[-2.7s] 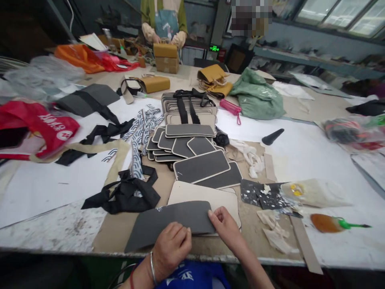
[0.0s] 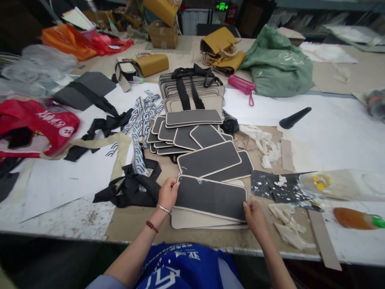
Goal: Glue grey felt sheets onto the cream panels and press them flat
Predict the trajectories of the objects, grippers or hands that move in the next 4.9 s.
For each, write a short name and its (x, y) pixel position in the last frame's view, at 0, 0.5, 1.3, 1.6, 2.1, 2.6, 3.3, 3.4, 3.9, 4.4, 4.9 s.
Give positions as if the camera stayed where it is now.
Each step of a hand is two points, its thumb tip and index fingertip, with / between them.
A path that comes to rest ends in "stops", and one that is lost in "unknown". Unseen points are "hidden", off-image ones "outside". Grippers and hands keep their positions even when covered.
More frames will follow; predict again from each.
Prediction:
grey felt sheet: (211, 198) (205, 204) (207, 204) (206, 205) (205, 206) (207, 207) stops
cream panel: (211, 200) (211, 200) (211, 200) (211, 200) (211, 200) (211, 200) (211, 200) (211, 200) (211, 200) (211, 200) (209, 208)
left hand: (177, 183)/(176, 187) (173, 193)/(172, 197) (173, 193)/(172, 197) (173, 193)/(172, 197) (173, 193)/(172, 197) (169, 197)/(170, 195) (198, 209)/(197, 192) (197, 209)/(196, 192) (199, 210)/(197, 192) (199, 209)/(197, 191) (175, 200)/(173, 194)
right hand: (245, 203)/(249, 209) (244, 206)/(246, 211) (242, 207)/(246, 210) (242, 207)/(245, 210) (242, 209)/(245, 212) (242, 208)/(245, 212) (226, 206)/(231, 198) (203, 210)/(209, 194) (222, 208)/(229, 190) (235, 202)/(239, 187) (249, 211)/(246, 207)

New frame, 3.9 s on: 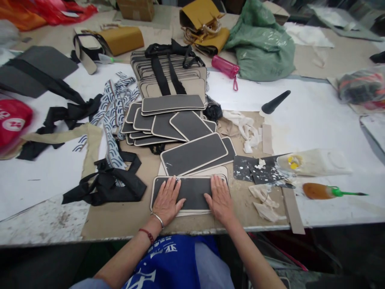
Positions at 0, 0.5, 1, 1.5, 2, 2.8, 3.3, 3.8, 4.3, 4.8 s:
left hand: (182, 199)/(180, 182) (182, 198)/(180, 180) (156, 192)/(154, 186) (159, 194)/(156, 184) (159, 193)/(161, 197) (157, 196)/(160, 196) (157, 195)/(160, 197) (157, 194)/(161, 196) (157, 195)/(161, 199) (157, 195)/(158, 203)
right hand: (205, 194)/(211, 177) (217, 188)/(221, 173) (230, 195)/(228, 191) (227, 198)/(228, 194) (227, 188)/(224, 188) stops

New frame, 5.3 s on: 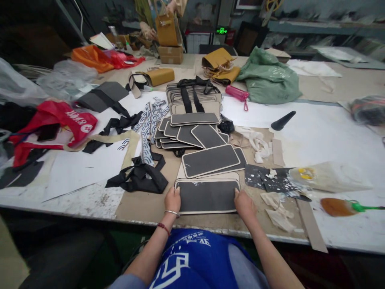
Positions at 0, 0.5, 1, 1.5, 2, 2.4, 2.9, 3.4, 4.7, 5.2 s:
grey felt sheet: (206, 197) (204, 197) (209, 197) (211, 196) (208, 195) (208, 195) (210, 197) (213, 182) (209, 184) (215, 169)
cream panel: (206, 197) (204, 198) (209, 197) (211, 197) (208, 195) (208, 196) (210, 198) (213, 182) (209, 185) (215, 170)
left hand: (177, 188)/(178, 195) (178, 188)/(179, 195) (180, 188)/(179, 194) (180, 189)/(180, 194) (181, 189)/(181, 194) (180, 189)/(181, 194) (181, 189)/(182, 194) (183, 176)/(184, 182) (182, 179)/(181, 187) (188, 166)/(187, 172)
right hand: (236, 190)/(238, 196) (222, 196)/(224, 188) (203, 215)/(200, 193) (201, 214)/(199, 193) (219, 196)/(219, 180) (235, 188)/(236, 176) (242, 187)/(242, 191) (246, 169)/(244, 174) (235, 175)/(238, 172) (241, 162)/(245, 166)

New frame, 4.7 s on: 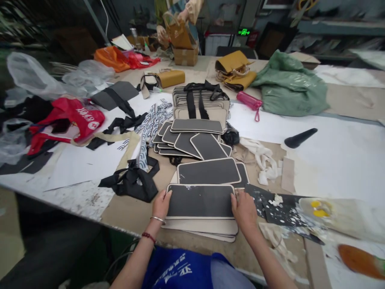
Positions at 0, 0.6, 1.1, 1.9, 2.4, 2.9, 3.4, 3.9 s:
grey felt sheet: (200, 201) (209, 186) (213, 171) (216, 176) (203, 193) (195, 207) (197, 211) (193, 211)
cream panel: (200, 202) (209, 186) (213, 171) (216, 177) (203, 193) (195, 208) (196, 212) (193, 212)
felt-covered cream panel: (209, 173) (209, 173) (209, 173) (217, 170) (206, 186) (198, 206) stops
felt-covered cream panel: (221, 177) (221, 177) (220, 176) (219, 174) (207, 192) (196, 211) (196, 212) (193, 214)
left hand: (172, 191)/(170, 199) (179, 178)/(179, 183) (186, 168)/(180, 168) (186, 164)/(184, 165) (171, 179)/(172, 173) (172, 195)/(173, 190) stops
right hand: (232, 195)/(236, 191) (241, 182)/(245, 188) unknown

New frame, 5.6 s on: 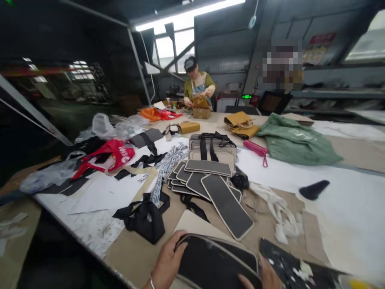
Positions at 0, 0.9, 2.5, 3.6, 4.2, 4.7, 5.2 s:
grey felt sheet: (217, 267) (221, 207) (206, 188) (213, 201) hidden hidden hidden
cream panel: (217, 267) (221, 208) (206, 188) (213, 202) hidden hidden hidden
felt-covered cream panel: (221, 257) (222, 210) hidden hidden hidden hidden hidden
felt-covered cream panel: (221, 262) (222, 213) hidden hidden hidden hidden hidden
stack of felt-covered panels: (203, 182) (203, 182) (201, 181) (201, 187) (194, 192) (196, 193) (197, 190)
left hand: (186, 245)/(188, 238) (197, 200)/(194, 198) (185, 193)/(189, 196) (186, 204)/(186, 205) (182, 204)/(190, 193) (189, 202)/(192, 197) (191, 201)/(191, 198)

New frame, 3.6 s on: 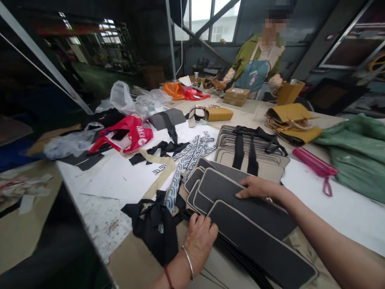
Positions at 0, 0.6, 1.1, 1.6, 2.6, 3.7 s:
stack of felt-covered panels: (238, 210) (225, 215) (226, 213) (225, 206) (225, 215) (220, 233)
left hand: (213, 230)/(213, 231) (209, 229)/(224, 220) (218, 228)/(223, 220) (219, 224)/(220, 219) (215, 228)/(218, 224) (214, 233)/(223, 214)
right hand: (237, 195)/(237, 195) (233, 214)/(238, 231) (232, 236)/(230, 236) (230, 179)/(236, 169) (227, 195)/(232, 183) (311, 274)/(300, 260)

